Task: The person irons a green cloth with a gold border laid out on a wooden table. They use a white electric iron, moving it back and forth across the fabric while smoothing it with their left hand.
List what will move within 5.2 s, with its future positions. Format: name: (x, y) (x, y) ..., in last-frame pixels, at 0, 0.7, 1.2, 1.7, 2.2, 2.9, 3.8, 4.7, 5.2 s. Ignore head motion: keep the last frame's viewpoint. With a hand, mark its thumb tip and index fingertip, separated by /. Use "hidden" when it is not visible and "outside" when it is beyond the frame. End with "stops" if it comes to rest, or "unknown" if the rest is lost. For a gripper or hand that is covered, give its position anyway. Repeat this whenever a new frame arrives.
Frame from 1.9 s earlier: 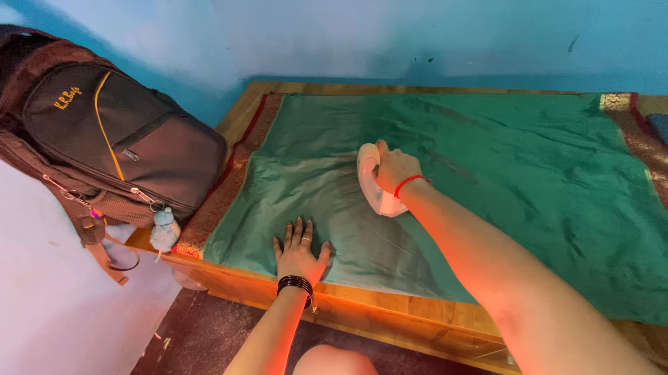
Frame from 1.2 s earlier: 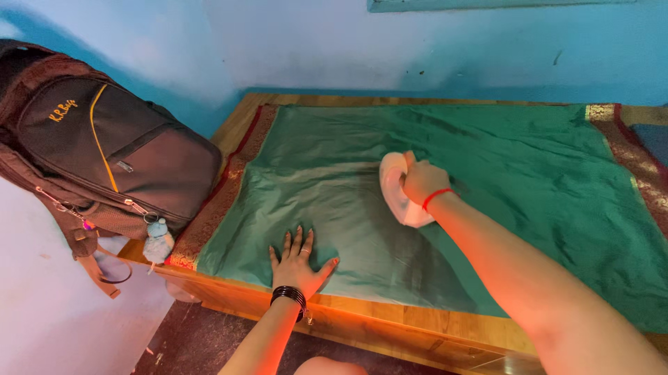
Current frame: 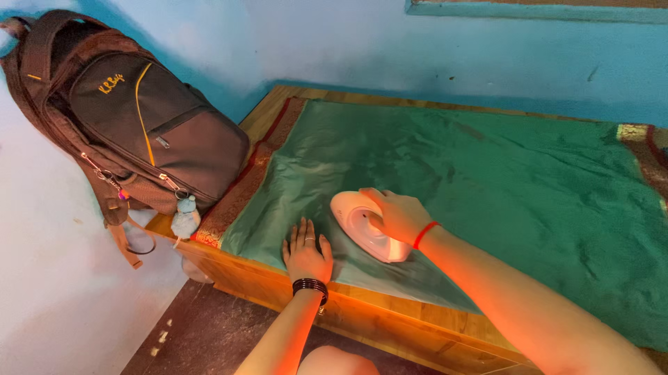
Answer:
white electric iron: (368, 226) (344, 237) (324, 213) (355, 216) (356, 183) (393, 211) (415, 224) (448, 224) (465, 196)
left hand: (320, 237)/(308, 221) (317, 240)/(292, 217) (318, 241)/(293, 215) (323, 239)/(303, 218) (335, 242)/(314, 223) (331, 243)/(313, 224) (322, 241)/(311, 223) stops
right hand: (371, 218)/(365, 191) (344, 231)/(336, 204) (325, 202)/(322, 179) (356, 206)/(354, 180) (356, 171)/(362, 156) (395, 199)/(396, 175) (418, 213)/(421, 186) (450, 212)/(456, 188) (468, 181)/(479, 166)

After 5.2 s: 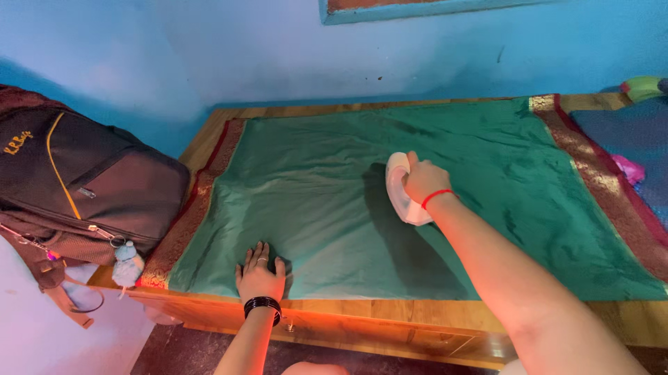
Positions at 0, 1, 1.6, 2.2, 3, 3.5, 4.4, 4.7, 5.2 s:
white electric iron: (406, 190) (440, 204) (458, 247) (470, 208) (511, 198) (557, 237) (575, 241) (523, 250) (415, 251)
left hand: (276, 259)/(265, 244) (288, 256)/(264, 240) (407, 292)/(392, 253) (402, 283)/(386, 248) (394, 276)/(372, 244) (402, 295)/(373, 247) (385, 298)/(375, 261) (389, 298)/(378, 262) (327, 276)/(306, 245)
right hand: (405, 176)/(413, 160) (439, 189)/(447, 172) (459, 236)/(466, 206) (473, 197)/(480, 175) (514, 184)/(523, 161) (564, 226)/(576, 196) (583, 228)/(599, 199) (527, 237)/(541, 209) (416, 237)/(416, 209)

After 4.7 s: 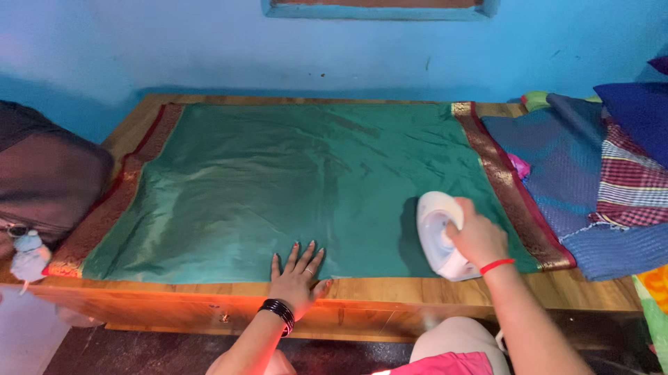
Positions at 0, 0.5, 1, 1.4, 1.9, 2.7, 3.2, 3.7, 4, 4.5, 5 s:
white electric iron: (446, 235) (352, 237) (318, 198) (321, 224) (280, 233) (272, 252) (259, 253) (257, 251) (240, 237) (275, 221) (265, 199)
left hand: (328, 282)/(319, 249) (269, 264)/(249, 234) (253, 259)/(229, 233) (226, 256)/(199, 231) (210, 253)/(182, 235) (201, 251)/(184, 234) (188, 253)/(181, 234) stops
right hand: (448, 224)/(460, 200) (353, 224)/(355, 198) (314, 185)/(318, 164) (327, 217)/(318, 192) (281, 224)/(273, 198) (272, 247)/(258, 223) (265, 247)/(249, 225) (260, 245)/(243, 224) (242, 231)/(226, 207) (276, 211)/(270, 185) (261, 186)/(263, 164)

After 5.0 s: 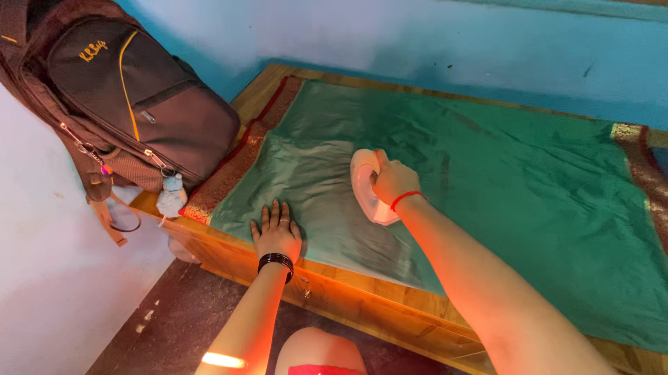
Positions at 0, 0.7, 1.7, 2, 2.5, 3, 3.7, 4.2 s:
white electric iron: (372, 187) (416, 192) (433, 221) (414, 219) (482, 230) (452, 192) (441, 198) (416, 226)
left hand: (292, 222)/(284, 202) (291, 223)/(283, 203) (289, 224)/(281, 203) (286, 224)/(278, 204) (287, 230)/(279, 209) (285, 230)/(275, 210) (284, 231)/(275, 212) (288, 229)/(278, 215)
right hand: (372, 174)/(378, 151) (419, 179)/(425, 153) (443, 216)/(440, 194) (421, 214)/(420, 191) (496, 219)/(503, 200) (461, 180)/(469, 164) (452, 186)/(456, 169) (413, 215)/(422, 193)

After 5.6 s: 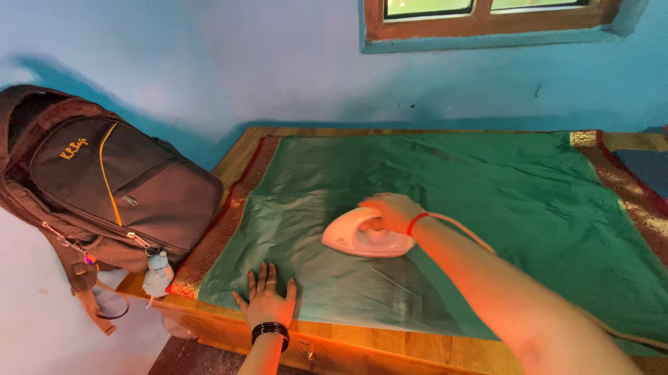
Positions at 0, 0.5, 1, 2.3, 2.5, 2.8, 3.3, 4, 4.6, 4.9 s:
white electric iron: (367, 234) (340, 244) (363, 257) (469, 261) (465, 262) (457, 260) (434, 222) (439, 239) (430, 218) (437, 229)
green cloth with gold border: (420, 223) (420, 223) (420, 223) (420, 223) (420, 223) (420, 223) (422, 221) (427, 235) stops
left hand: (291, 282)/(270, 265) (285, 282)/(267, 266) (274, 283)/(264, 266) (319, 282)/(291, 263) (409, 318)/(387, 276) (429, 334)/(416, 293) (416, 323)/(431, 308) (406, 348)/(421, 332) (414, 310)/(398, 270) (414, 309)/(396, 269)
right hand: (365, 228)/(361, 204) (333, 237)/(332, 214) (364, 253)/(354, 230) (468, 242)/(480, 226) (464, 243)/(475, 226) (451, 243)/(463, 226) (435, 208)/(445, 198) (432, 222)/(445, 212) (433, 201)/(441, 193) (433, 216)/(440, 200)

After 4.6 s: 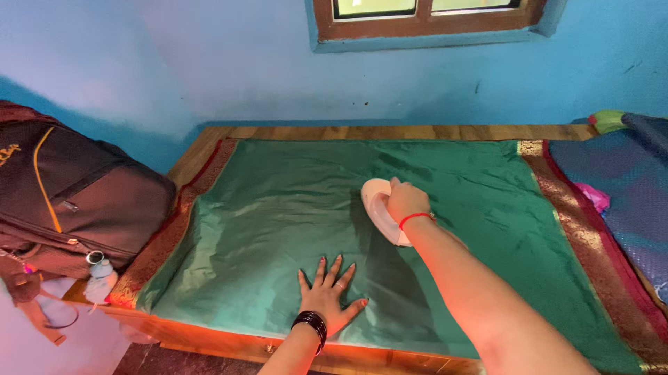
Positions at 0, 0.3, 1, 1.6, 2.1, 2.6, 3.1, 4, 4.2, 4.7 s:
white electric iron: (385, 213) (390, 223) (374, 232) (392, 274) (377, 250) (413, 243) (430, 260) (463, 247) (478, 254) (472, 240)
left hand: (365, 304)/(351, 265) (365, 303)/(350, 264) (369, 299)/(336, 256) (305, 273)/(284, 248) (301, 270)/(279, 248) (301, 271)/(279, 250) stops
right hand: (386, 195)/(395, 188) (386, 211)/(392, 195) (367, 220)/(376, 204) (387, 263)/(392, 241) (376, 235)/(383, 221) (412, 225)/(423, 213) (428, 242)/(439, 224) (458, 228)/(474, 214) (477, 235)/(495, 220) (468, 226)/(479, 208)

